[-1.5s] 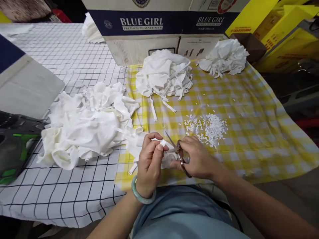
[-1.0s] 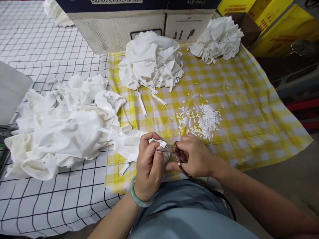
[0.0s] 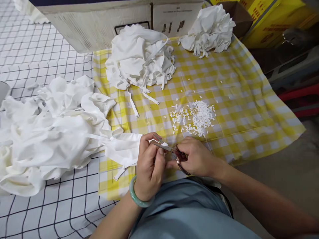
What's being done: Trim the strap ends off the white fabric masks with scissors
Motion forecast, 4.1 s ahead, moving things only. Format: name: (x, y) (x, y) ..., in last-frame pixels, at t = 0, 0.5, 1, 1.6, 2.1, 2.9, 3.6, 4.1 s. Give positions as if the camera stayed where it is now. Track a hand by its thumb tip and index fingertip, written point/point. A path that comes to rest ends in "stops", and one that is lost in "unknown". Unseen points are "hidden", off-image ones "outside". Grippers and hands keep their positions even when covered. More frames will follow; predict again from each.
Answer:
metal scissors with copper handles: (173, 151) (201, 148) (183, 138) (119, 136) (118, 140) (151, 151) (147, 158) (148, 157)
white fabric mask with straps: (126, 148) (134, 149) (137, 154) (98, 157) (98, 158) (125, 155) (129, 149) (128, 148)
left hand: (161, 148)/(167, 156) (181, 152)/(189, 157) (108, 139)/(119, 134) (89, 178)/(108, 174) (102, 165)/(122, 164) (115, 157)/(125, 164) (125, 162)/(130, 169) (125, 161)/(134, 168)
right hand: (165, 164)/(182, 162) (180, 159)/(178, 152) (162, 149)/(153, 139) (106, 143)/(99, 140) (109, 145)/(101, 142) (146, 165)/(152, 157) (153, 167)/(158, 163) (153, 167)/(160, 165)

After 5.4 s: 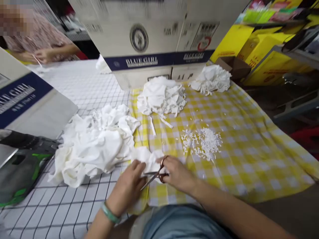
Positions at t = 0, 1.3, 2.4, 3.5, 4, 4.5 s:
metal scissors with copper handles: (156, 175) (147, 123) (186, 170) (167, 141) (172, 147) (166, 157)
white fabric mask with straps: hidden hidden (150, 174) (143, 167) (144, 172) (152, 180)
left hand: (144, 178)/(146, 171) (144, 139)/(139, 130) (144, 144)/(150, 144) (147, 167)/(156, 166) (145, 177)/(152, 176) (145, 167)/(154, 175)
right hand: (161, 180)/(157, 165) (144, 130)/(149, 129) (175, 185)/(177, 173) (150, 147)/(156, 145) (150, 153)/(157, 152) (153, 165)/(159, 160)

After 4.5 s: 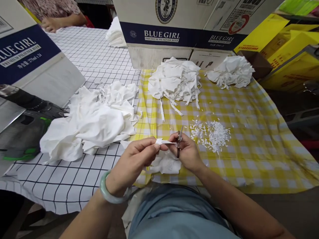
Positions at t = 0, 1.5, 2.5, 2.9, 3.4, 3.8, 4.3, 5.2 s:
metal scissors with copper handles: (179, 139) (185, 150) (205, 145) (195, 144) (185, 152) (186, 151) (187, 150) (178, 139)
white fabric mask with straps: (164, 158) (157, 142) (167, 142) (154, 145) (157, 143) (157, 142) (157, 141) (159, 153)
left hand: (161, 144)/(168, 153) (178, 142)/(184, 151) (193, 139)/(195, 150) (179, 139)/(182, 149) (179, 144)/(182, 155) (181, 144)/(184, 155) (183, 143)/(186, 153) (131, 140)/(135, 140)
right hand: (165, 145)/(171, 141) (178, 162)/(191, 158) (195, 148)/(201, 156) (182, 151)/(183, 149) (179, 164)/(193, 160) (179, 162)/(194, 160) (181, 158)/(195, 160) (164, 143)/(167, 137)

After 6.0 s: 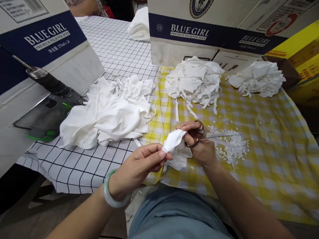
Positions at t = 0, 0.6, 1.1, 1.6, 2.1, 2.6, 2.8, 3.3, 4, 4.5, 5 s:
metal scissors with copper handles: (203, 136) (191, 153) (189, 157) (191, 156) (207, 158) (243, 155) (230, 158) (220, 78) (185, 116) (169, 114) (196, 140)
white fabric mask with straps: (176, 146) (182, 151) (189, 146) (191, 145) (183, 145) (189, 148) (193, 152) (202, 74) hidden hidden hidden
white fabric mask with straps: hidden hidden hidden hidden hidden hidden hidden hidden hidden (144, 87) (152, 112)
left hand: (165, 152)/(171, 158) (177, 145)/(180, 156) (182, 148)/(186, 160) (185, 149)/(190, 158) (209, 148)/(212, 159) (217, 147)/(216, 159) (188, 139)/(184, 145) (199, 77)/(201, 72) (192, 119)/(189, 110) (155, 129)/(158, 133) (170, 151)/(175, 146)
right hand: (181, 132)/(184, 130) (180, 167)/(190, 160) (181, 170)/(198, 167) (182, 167)/(202, 168) (200, 164)/(217, 171) (226, 155)/(228, 158) (215, 157)/(215, 148) (208, 82)/(207, 76) (185, 121)/(184, 121) (163, 123)/(166, 120) (179, 148)/(187, 143)

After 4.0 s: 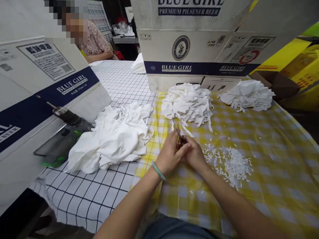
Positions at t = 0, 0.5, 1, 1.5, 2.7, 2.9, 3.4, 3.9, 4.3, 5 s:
metal scissors with copper handles: (179, 137) (163, 136) (186, 162) (171, 158) (196, 183) (196, 185) (195, 185) (200, 184) (229, 189) (168, 159)
white fabric mask with straps: hidden (140, 115) (146, 137) (152, 147) (166, 153) (166, 153) (168, 154) (170, 154) (176, 157) (164, 156)
left hand: (183, 141)/(181, 132) (149, 153)/(153, 155) (162, 175)/(168, 169) (152, 176)/(161, 181) (186, 173)/(192, 182) (186, 174)/(191, 181) (188, 175)/(193, 181) (194, 174)/(198, 184) (211, 176)/(215, 186) (156, 152)/(155, 154)
right hand: (179, 142)/(179, 142) (158, 145)/(161, 142) (172, 171)/(179, 166) (165, 164)/(169, 156) (188, 198)/(200, 191) (188, 199)/(204, 196) (186, 199)/(203, 198) (194, 193)/(209, 199) (210, 186)/(217, 186) (164, 158)/(169, 153)

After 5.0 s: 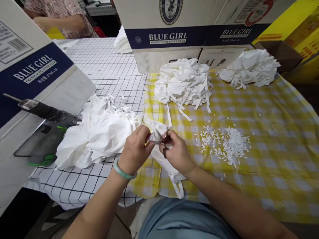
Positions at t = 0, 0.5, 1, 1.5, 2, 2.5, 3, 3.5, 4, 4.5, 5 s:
metal scissors with copper handles: (164, 145) (188, 143) (173, 154) (195, 164) (194, 164) (205, 165) (231, 161) (194, 160) (195, 103) (142, 114) (173, 191)
white fabric mask with straps: (160, 143) (166, 149) (171, 155) (171, 145) (173, 145) (178, 148) (186, 160) (177, 157) (178, 101) hidden hidden
white fabric mask with straps: hidden hidden hidden hidden hidden hidden hidden hidden hidden (132, 119) (159, 156)
left hand: (152, 139)/(151, 142) (166, 156)/(173, 163) (162, 148)/(171, 155) (184, 156)/(189, 166) (186, 158)/(193, 167) (200, 158)/(207, 169) (194, 155)/(195, 167) (167, 153)/(168, 159) (180, 102)/(181, 90) (148, 138)/(150, 140) (152, 143)/(151, 144)
right hand: (160, 145)/(166, 139) (171, 146)/(181, 141) (161, 165)/(168, 157) (186, 178)/(202, 172) (186, 175)/(205, 174) (198, 167)/(213, 174) (211, 165)/(219, 156) (181, 173)/(188, 158) (185, 106)/(187, 98) (149, 119)/(147, 115) (183, 192)/(175, 187)

